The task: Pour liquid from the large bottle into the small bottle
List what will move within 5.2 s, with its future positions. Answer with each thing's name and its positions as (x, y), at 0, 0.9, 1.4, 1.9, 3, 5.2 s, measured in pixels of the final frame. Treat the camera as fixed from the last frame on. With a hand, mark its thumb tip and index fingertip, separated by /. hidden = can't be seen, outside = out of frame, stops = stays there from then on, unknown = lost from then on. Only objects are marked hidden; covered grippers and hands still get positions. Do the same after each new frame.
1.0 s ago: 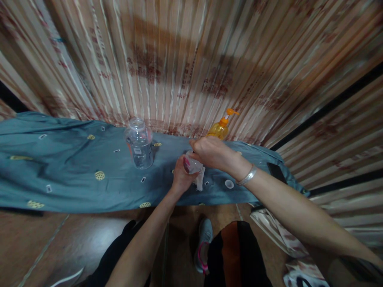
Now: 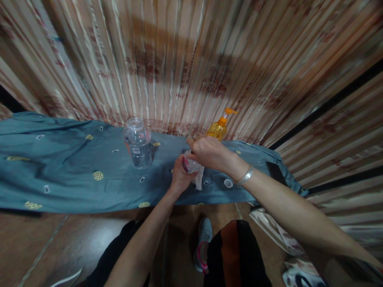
small clear bottle with pink label: (191, 164) (191, 164) (190, 164) (190, 164) (182, 159) (191, 160)
black bottle cap: hidden hidden hidden (192, 150) (182, 147) (195, 147)
white tissue: (199, 179) (199, 179) (199, 179) (199, 179) (194, 174) (205, 155)
left hand: (197, 171)/(187, 156) (197, 171)/(187, 157) (197, 171)/(187, 157) (197, 170)/(187, 157) (190, 169)/(180, 156) (189, 158)/(185, 153)
right hand: (189, 153)/(192, 146) (190, 151)/(190, 146) (188, 153)/(191, 144) (188, 153)/(188, 139) (196, 169)/(198, 168) (202, 163)/(201, 149)

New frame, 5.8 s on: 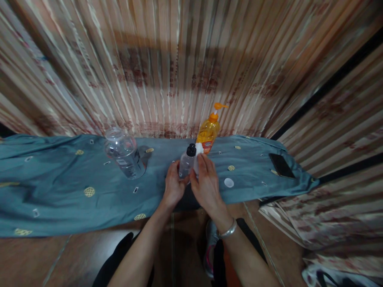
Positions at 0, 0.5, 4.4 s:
black bottle cap: (191, 150) (195, 150) (183, 152)
white tissue: (199, 154) (203, 156) (197, 180)
left hand: (189, 174)/(183, 164) (193, 175)/(188, 158) (194, 178)/(186, 164)
right hand: (194, 169)/(195, 153) (199, 172)/(200, 156) (196, 180)/(191, 170)

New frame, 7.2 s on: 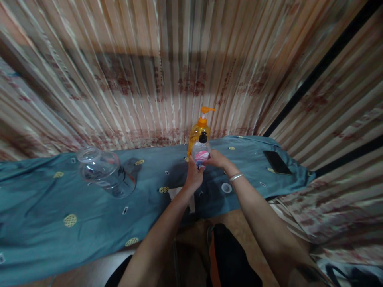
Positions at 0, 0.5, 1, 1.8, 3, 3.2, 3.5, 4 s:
black bottle cap: (203, 137) (206, 138) (209, 139) (209, 143) stops
large clear bottle with orange label: (108, 174) (108, 174) (108, 174) (108, 174) (108, 174) (109, 172) (110, 171) (118, 176)
white bottle cap: (226, 188) (226, 188) (226, 188) (226, 188) (106, 141) (87, 146) (83, 156) hidden

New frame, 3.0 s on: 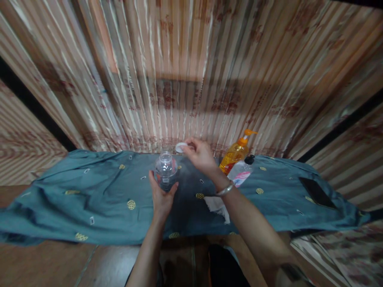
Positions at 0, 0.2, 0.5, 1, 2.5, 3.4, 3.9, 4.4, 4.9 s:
large clear bottle with orange label: (166, 171) (166, 170) (166, 169) (172, 174) (178, 182) (177, 181) (168, 177) (160, 180) (176, 180)
white bottle cap: (181, 147) (168, 149) (165, 156) hidden (182, 172) (181, 171) (168, 164) (154, 164) (173, 165)
white tissue: (217, 207) (217, 207) (217, 207) (217, 207) (217, 207) (217, 207) (217, 207) (213, 204) (212, 186)
left hand: (177, 181)/(151, 169) (176, 178)/(151, 166) (176, 177)/(152, 164) (176, 183)/(163, 169) (179, 192)/(170, 174) (178, 191)/(168, 173) (176, 186)/(161, 172) (171, 185)/(156, 176) (187, 189)/(171, 174)
right hand: (181, 149)/(182, 149) (166, 150)/(166, 149) (167, 161)/(163, 155) unknown

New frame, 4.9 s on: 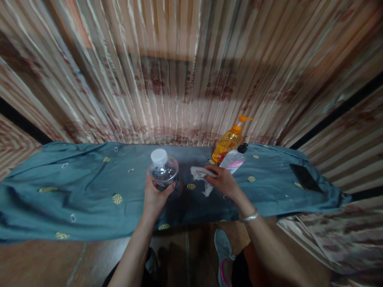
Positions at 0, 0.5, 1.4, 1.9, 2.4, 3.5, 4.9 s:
large clear bottle with orange label: (165, 173) (164, 173) (163, 172) (165, 168) (171, 165) (175, 168) (150, 168)
white bottle cap: (159, 157) (152, 154) (137, 146) (143, 145) (158, 147) (167, 143) (142, 150)
white tissue: (202, 177) (181, 163) (199, 192) (197, 179) (193, 173) (189, 170) (196, 190)
right hand: (207, 176)/(202, 170) (183, 173)/(177, 162) (195, 183)/(190, 184) (191, 187)/(192, 173) (194, 187)/(193, 173) (195, 191)/(189, 174) (210, 198)/(200, 195)

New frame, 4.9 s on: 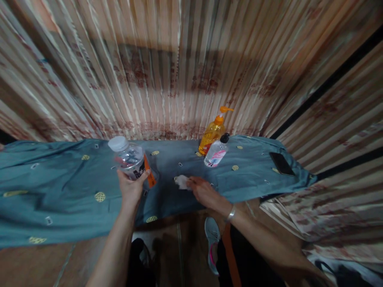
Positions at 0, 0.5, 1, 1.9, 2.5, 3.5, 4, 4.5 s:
white bottle cap: (118, 143) (127, 146) (115, 147) (125, 145) stops
white tissue: (183, 183) (188, 169) (181, 181) (185, 181) stops
left hand: (151, 169)/(130, 166) (153, 171)/(136, 166) (145, 170)/(125, 164) (147, 177)/(121, 171) (170, 210)/(175, 207) unknown
right hand: (196, 189)/(186, 186) (193, 174)/(186, 169) (190, 187)/(181, 184) (196, 188)/(191, 190) (196, 211)/(184, 206) (277, 167)/(288, 165) (280, 164)/(289, 162) unknown

